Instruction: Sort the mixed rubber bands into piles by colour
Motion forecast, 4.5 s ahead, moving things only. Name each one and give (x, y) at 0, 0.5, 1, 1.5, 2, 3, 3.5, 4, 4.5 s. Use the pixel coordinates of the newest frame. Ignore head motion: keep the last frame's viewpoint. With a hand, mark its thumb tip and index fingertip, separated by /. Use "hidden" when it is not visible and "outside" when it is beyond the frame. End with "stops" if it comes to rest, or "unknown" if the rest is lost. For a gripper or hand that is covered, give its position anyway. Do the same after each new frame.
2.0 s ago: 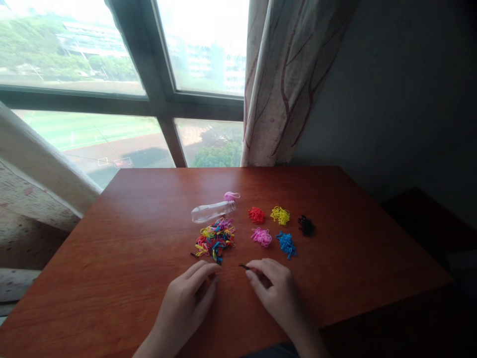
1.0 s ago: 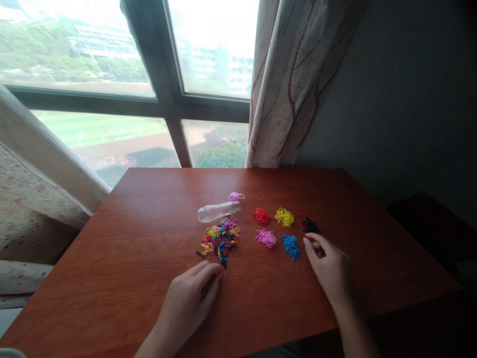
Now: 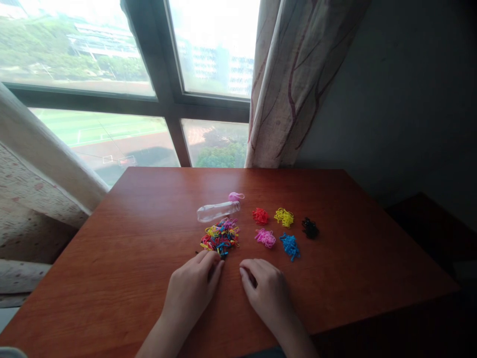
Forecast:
black rubber band: hidden hidden hidden hidden hidden (235, 257) (237, 256) (314, 235) (312, 240)
left hand: (219, 262)/(218, 266) (211, 249)/(213, 243) (213, 264)/(220, 259) (213, 273)/(216, 272) (216, 273)/(219, 272) stops
right hand: (246, 269)/(239, 271) (247, 269)/(240, 273) (247, 269)/(240, 272) (246, 270)/(240, 273) (247, 270)/(241, 273) (243, 262)/(238, 263) (244, 261)/(239, 262) (315, 238)/(316, 239) (311, 242)/(312, 243)

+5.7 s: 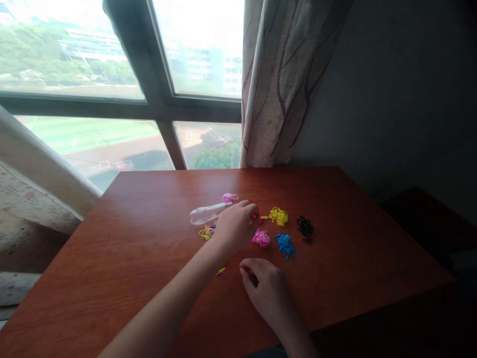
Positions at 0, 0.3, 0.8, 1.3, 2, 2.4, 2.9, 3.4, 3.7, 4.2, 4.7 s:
yellow rubber band: (265, 217) (281, 211) hidden hidden hidden hidden hidden hidden hidden hidden hidden
yellow rubber band: (221, 271) (221, 271) (221, 271) (221, 271) (220, 272) (220, 272) (262, 237) (284, 219) hidden hidden hidden
pink rubber band: (224, 275) (224, 275) (224, 275) (224, 275) (224, 275) (224, 275) (224, 275) (224, 275) (224, 275) (222, 279) (232, 266)
left hand: (256, 217)/(256, 219) (279, 213)/(276, 204) (234, 236)/(236, 238) (206, 279)/(212, 278) (208, 278)/(212, 279) (208, 277)/(213, 278) (208, 279)/(212, 279) (208, 277)/(213, 279) (209, 279)/(213, 278) (213, 279)/(214, 281) (223, 266)/(224, 268)
right hand: (247, 269)/(240, 271) (247, 270)/(240, 272) (246, 271)/(239, 273) (239, 271)/(232, 272) (230, 273)/(223, 274) (229, 272)/(225, 278) (263, 239)/(259, 240) (287, 220)/(286, 222) (266, 244)/(263, 245) (244, 272)/(239, 277) (243, 272)/(239, 276)

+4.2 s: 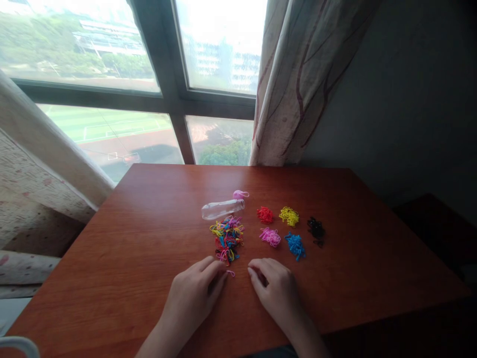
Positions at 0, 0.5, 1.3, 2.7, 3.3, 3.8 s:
pink rubber band: (230, 273) (241, 261) (260, 237) hidden hidden hidden
black rubber band: hidden hidden hidden (234, 264) (234, 263) (250, 264)
left hand: (224, 274)/(224, 275) (234, 261)/(235, 264) (256, 240)/(254, 245) (227, 270)/(229, 269) (221, 266)/(225, 264) (220, 266)/(225, 264)
right hand: (254, 269)/(249, 273) (253, 268)/(248, 272) (257, 268)/(253, 276) (243, 270)/(238, 270) (242, 267)/(237, 270) (261, 268)/(256, 272)

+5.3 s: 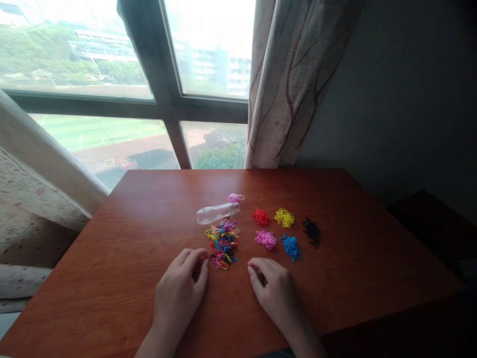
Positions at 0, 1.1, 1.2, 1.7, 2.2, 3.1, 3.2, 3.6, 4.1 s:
pink rubber band: (218, 262) (222, 266) (222, 267) (223, 267) (225, 267) (262, 237) (265, 236) hidden hidden
left hand: (205, 262)/(208, 258) (214, 266)/(214, 267) (214, 267)/(215, 267) (214, 268)/(215, 271) (220, 274)/(220, 276) (258, 247)/(255, 252) (259, 245)/(258, 248) (252, 242)/(250, 245) (213, 274)/(215, 274)
right hand: (254, 268)/(247, 271) (254, 268)/(247, 271) (254, 268)/(247, 271) (254, 268)/(247, 270) (254, 268)/(247, 270) (256, 278)/(251, 286) (256, 279)/(251, 286) (255, 277)/(248, 280) (251, 275)/(245, 276)

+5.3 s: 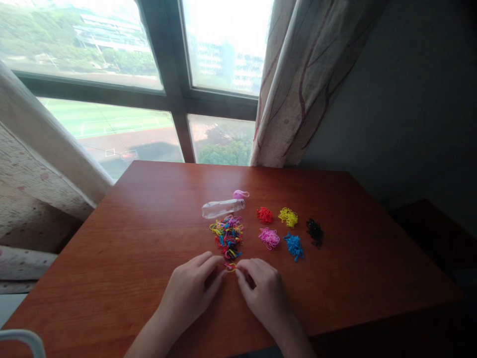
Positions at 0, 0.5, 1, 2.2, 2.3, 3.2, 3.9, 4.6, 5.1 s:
red rubber band: (228, 267) (229, 268) (229, 267) (251, 224) (259, 214) hidden hidden hidden hidden
yellow rubber band: (233, 267) (232, 270) (231, 269) (231, 264) (232, 263) (232, 265) (231, 266) (244, 265) (294, 211)
left hand: (220, 271)/(224, 269) (222, 272)/(227, 273) (220, 270)/(227, 271) (248, 226)/(247, 229) (255, 217)/(254, 221) (228, 242)/(231, 241) (216, 264)/(220, 265) stops
right hand: (241, 270)/(237, 274) (241, 268)/(238, 275) (241, 269)/(236, 270) (240, 269)/(233, 270) (239, 269)/(233, 271) (242, 266)/(235, 265) (241, 266)/(237, 271) (250, 261)/(248, 267) (297, 212)/(296, 214)

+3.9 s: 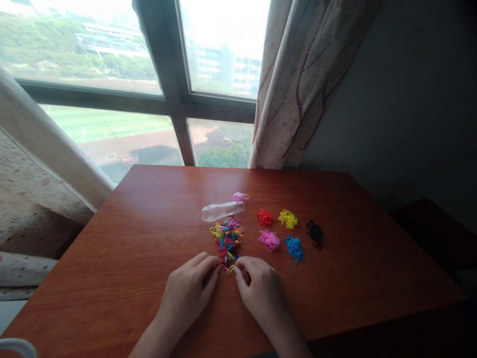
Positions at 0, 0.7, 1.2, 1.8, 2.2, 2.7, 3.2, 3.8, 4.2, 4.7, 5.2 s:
yellow rubber band: (231, 270) (244, 269) (294, 213) (279, 211) stops
pink rubber band: (225, 268) (225, 268) (225, 268) (225, 268) (225, 268) (226, 273) (235, 262) (266, 232) hidden hidden hidden
left hand: (216, 268)/(220, 269) (216, 269)/(220, 269) (217, 268)/(221, 268) (217, 269)/(221, 269) (218, 269)/(221, 269) (220, 271)/(222, 273) (228, 262)/(229, 265) (261, 234)/(260, 238) (244, 243)/(245, 245) (212, 263)/(213, 266) (214, 263)/(213, 267)
right hand: (241, 269)/(237, 275) (250, 264)/(248, 270) (297, 214)/(296, 216) (281, 235)/(279, 238) (252, 267)/(249, 273) (253, 267)/(248, 273) (253, 269)/(247, 274) (255, 272)/(249, 278) (253, 270)/(249, 276) (237, 273)/(234, 274) (239, 273)/(235, 278)

